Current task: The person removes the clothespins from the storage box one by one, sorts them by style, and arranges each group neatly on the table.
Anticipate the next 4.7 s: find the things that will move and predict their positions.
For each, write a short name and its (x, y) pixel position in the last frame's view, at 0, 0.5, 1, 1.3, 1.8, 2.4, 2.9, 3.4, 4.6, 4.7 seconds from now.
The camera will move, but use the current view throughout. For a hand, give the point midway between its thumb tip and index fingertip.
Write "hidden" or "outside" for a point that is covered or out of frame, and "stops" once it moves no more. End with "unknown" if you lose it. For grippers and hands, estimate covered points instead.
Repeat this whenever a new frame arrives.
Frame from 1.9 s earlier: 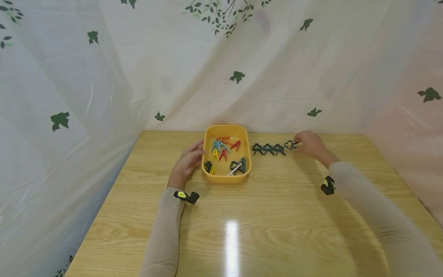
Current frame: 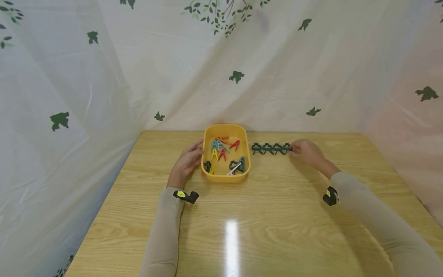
dark green plastic clip: (234, 165) (234, 165) (234, 165) (234, 165) (234, 165) (226, 162) (227, 157) (233, 151) (273, 142) (278, 142)
right hand: (290, 150) (259, 146) (236, 162) (234, 166) (233, 167) (224, 165) (224, 160) (232, 153) (271, 143) (276, 143)

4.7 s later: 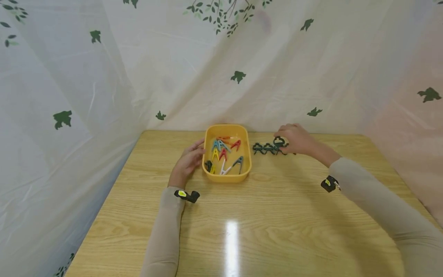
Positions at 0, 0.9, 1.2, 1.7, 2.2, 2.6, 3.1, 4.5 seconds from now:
dark green plastic clip: (280, 142) (302, 144) (303, 145) (304, 147) (303, 147) (301, 148) stops
right hand: (277, 143) (300, 145) (301, 146) stops

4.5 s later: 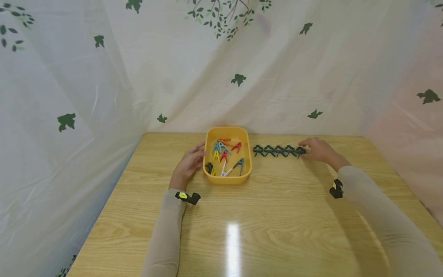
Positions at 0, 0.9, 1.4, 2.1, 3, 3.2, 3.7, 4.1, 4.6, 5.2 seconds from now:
dark green plastic clip: (209, 168) (209, 168) (209, 168) (209, 168) (209, 167) (210, 167) (210, 167) (211, 165) (213, 162) (224, 161)
right hand: (300, 150) (268, 144) (231, 153) (213, 163) (209, 168) (210, 169) (210, 169) (209, 167) (212, 162) (222, 162)

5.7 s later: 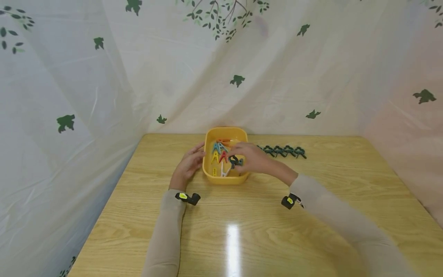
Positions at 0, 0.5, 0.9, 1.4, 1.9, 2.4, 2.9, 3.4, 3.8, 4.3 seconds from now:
dark green plastic clip: (235, 161) (256, 156) (277, 153) (295, 149) (306, 149) (312, 148) (313, 149) (311, 150) stops
right hand: (231, 162) (252, 158) (273, 154) (291, 151) (304, 150) (309, 150) stops

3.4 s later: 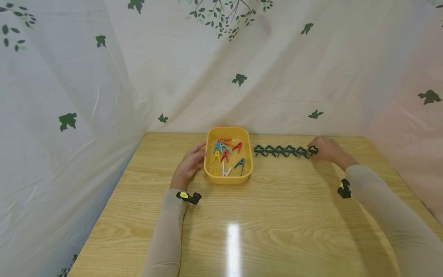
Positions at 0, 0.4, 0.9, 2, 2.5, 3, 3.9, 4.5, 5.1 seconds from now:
right hand: (311, 152) (311, 153) (310, 153) (310, 153) (308, 152) (292, 146) (243, 151) (229, 157) (226, 156)

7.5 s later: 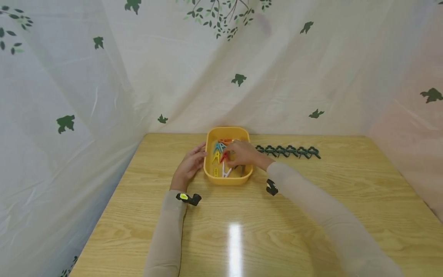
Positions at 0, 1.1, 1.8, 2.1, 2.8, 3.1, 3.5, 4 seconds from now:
red clothespin: (224, 157) (253, 148) (263, 158) (260, 161) stops
right hand: (225, 159) (253, 148) (264, 160) (262, 163) (260, 164) (259, 165) (259, 163) (255, 151)

